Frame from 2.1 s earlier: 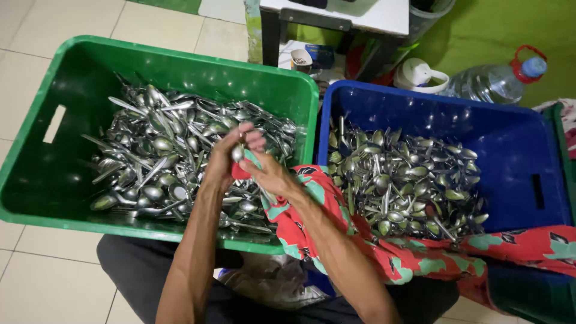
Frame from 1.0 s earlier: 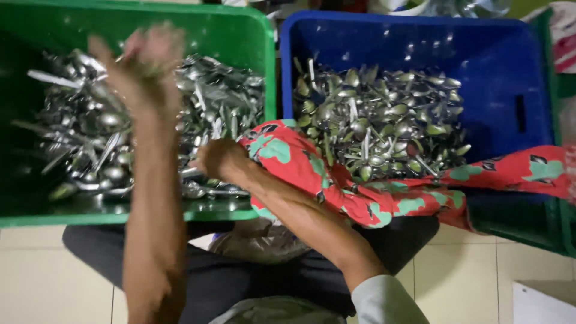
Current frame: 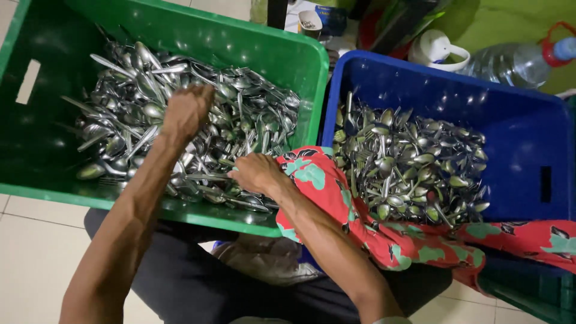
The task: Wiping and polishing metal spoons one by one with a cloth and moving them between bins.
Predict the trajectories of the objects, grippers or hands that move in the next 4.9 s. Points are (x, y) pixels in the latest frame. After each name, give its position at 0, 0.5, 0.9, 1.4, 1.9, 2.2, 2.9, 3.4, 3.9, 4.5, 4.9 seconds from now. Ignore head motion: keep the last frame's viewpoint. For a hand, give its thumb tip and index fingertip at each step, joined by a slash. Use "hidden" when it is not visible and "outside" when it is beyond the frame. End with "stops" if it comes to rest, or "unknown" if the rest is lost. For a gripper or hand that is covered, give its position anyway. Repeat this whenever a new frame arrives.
red floral cloth: (347, 216) (340, 210) (339, 204) (345, 213) (346, 213) (343, 210) (350, 214) (350, 214) (347, 214) (344, 208) (346, 208)
metal spoon: hidden (195, 101) (212, 118) (243, 147) (233, 130) (231, 128) (218, 119) (244, 96) (193, 101) (241, 133) (235, 131)
left hand: (203, 102)/(204, 97) (187, 87)/(189, 92) (169, 84)/(178, 93) (225, 103)/(226, 117) (216, 102)/(216, 115) (218, 102)/(221, 113) (190, 89)/(203, 104) (250, 118)/(258, 116) (197, 115)/(211, 116) (234, 139)/(244, 153) (225, 144)/(238, 158)
right hand: (232, 176)/(243, 174) (256, 124)/(257, 122) (276, 114)/(284, 112) (235, 125)/(245, 124) (238, 141)/(241, 152) (236, 140)/(239, 144) (230, 146)/(239, 141) (259, 117)/(256, 130) (256, 128)/(255, 118) (250, 105)/(257, 105) (267, 97)/(271, 94)

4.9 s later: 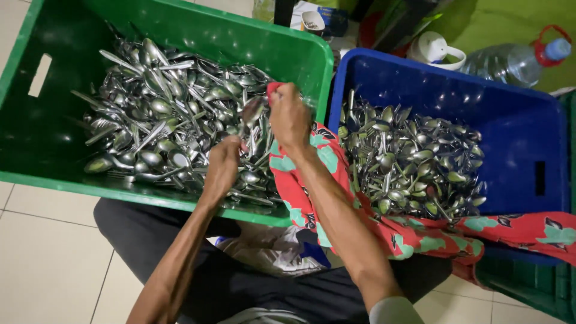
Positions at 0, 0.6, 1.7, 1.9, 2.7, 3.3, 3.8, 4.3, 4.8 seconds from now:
metal spoon: (245, 129) (235, 125) (248, 127) (256, 127) (247, 120) (246, 112) (221, 127) (236, 116) (246, 141)
left hand: (234, 141)/(247, 155) (230, 137)/(241, 143) (242, 138)/(250, 142) (251, 146)/(251, 130) (234, 91)/(257, 87) (236, 87)/(258, 97) (177, 80)/(197, 87) (231, 113)/(244, 121) (240, 136)/(256, 139)
right hand: (275, 96)/(279, 94) (267, 101)/(264, 81) (286, 96)/(279, 92) (257, 114)/(268, 106) (255, 114)/(253, 107) (244, 120)/(244, 113) (243, 139)/(246, 153) (265, 120)/(267, 102) (258, 118)/(259, 115)

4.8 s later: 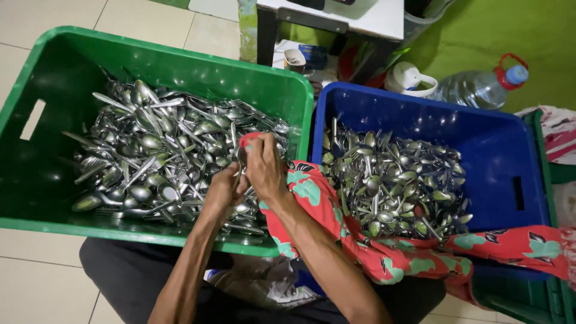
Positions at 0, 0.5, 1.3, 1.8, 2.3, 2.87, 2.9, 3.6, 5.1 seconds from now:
red floral cloth: (342, 225) (346, 226) (344, 227) (342, 227) (343, 228) (340, 226) (340, 226) (346, 229) (317, 220)
metal spoon: (239, 169) (239, 173) (237, 196) (232, 164) (225, 162) (244, 120) (271, 118) hidden hidden
left hand: (233, 165)/(248, 167) (236, 177)/(247, 191) (223, 148)/(240, 146) (218, 140)/(237, 137) (209, 130)/(223, 145) (210, 110)/(220, 106) (233, 102)/(249, 94) (251, 166)/(246, 161) (224, 181)/(214, 170)
right hand: (249, 147)/(250, 144) (237, 150)/(234, 150) (239, 169)/(239, 176) (237, 174)/(234, 172) (234, 174)/(233, 179) (239, 182)/(240, 174) (239, 179)/(240, 174) (258, 148)/(254, 145) (319, 129)/(319, 132)

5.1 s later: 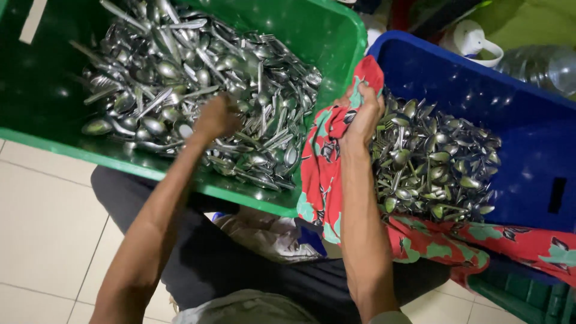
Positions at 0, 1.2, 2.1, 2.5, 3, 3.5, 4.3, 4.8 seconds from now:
red floral cloth: (337, 184) (368, 195) (370, 201) (365, 198) (369, 201) (365, 199) (367, 201) (365, 205)
metal spoon: hidden (255, 94) (268, 103) (269, 103) (268, 102) (273, 106) (308, 96) (273, 132)
left hand: (241, 124)/(232, 110) (244, 110)/(237, 115) (256, 110)/(258, 122) (252, 113)/(257, 125) (256, 112)/(266, 126) (256, 121)/(254, 124) (314, 171)/(306, 187) (264, 59)/(289, 70)
right hand: (363, 84)/(362, 87) (339, 82)/(339, 75) (287, 83)/(290, 79) (318, 74)/(322, 62) (279, 94)/(273, 74) (308, 74)/(298, 66) (310, 75)/(310, 82) (271, 110)/(269, 120)

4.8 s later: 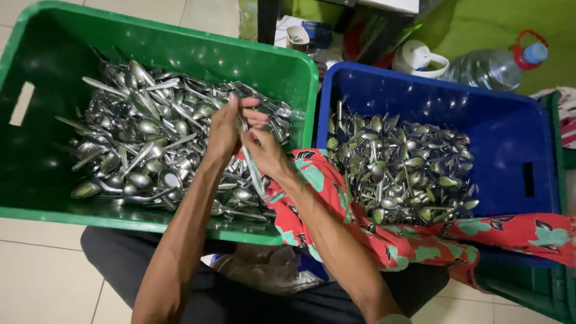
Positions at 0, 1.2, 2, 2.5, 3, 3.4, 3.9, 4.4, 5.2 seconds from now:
metal spoon: (248, 157) (220, 131) (233, 148) (255, 150) (229, 142) (210, 137) (216, 139) (237, 145) hidden
left hand: (228, 95)/(253, 100) (188, 87)/(217, 101) (226, 98)/(247, 95) (242, 99)/(266, 115) (244, 103)/(245, 90) (167, 97)/(181, 92) (168, 84)/(200, 84) (227, 104)/(240, 101) (205, 97)/(225, 88)
right hand: (244, 138)/(243, 147) (236, 161)/(235, 156) (249, 135)/(251, 125) (275, 110)/(272, 103) (255, 118)/(245, 115) (223, 167)/(224, 153) (243, 139)/(242, 159) (233, 136)/(236, 118) (226, 142)/(221, 120)

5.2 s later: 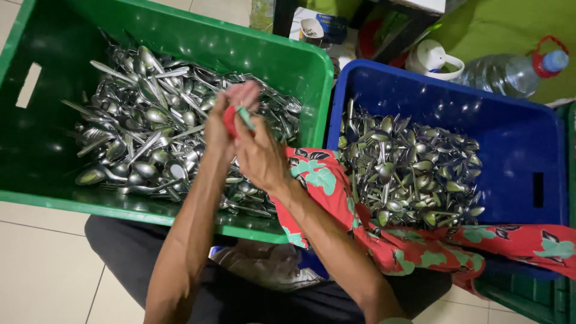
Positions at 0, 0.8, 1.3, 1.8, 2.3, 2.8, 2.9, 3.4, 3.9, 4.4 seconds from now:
metal spoon: hidden (242, 134) (216, 137) (213, 138) (232, 131) (195, 131) (221, 118) hidden hidden hidden
left hand: (218, 93)/(238, 85) (223, 92)/(250, 94) (187, 90)/(209, 98) (197, 100)/(203, 112) (229, 113)/(238, 121) (171, 114)/(171, 115) (195, 99)/(195, 97) (203, 115)/(201, 101) (197, 114)/(193, 114) (232, 130)/(237, 138)
right hand: (239, 139)/(234, 117) (274, 117)/(271, 107) (236, 169)/(237, 181) (238, 148)/(238, 146) (267, 118)/(261, 133) (233, 182)/(245, 185) (234, 186)/(247, 185) (239, 189)/(249, 187) (238, 176)/(247, 177) (288, 112)/(287, 93)

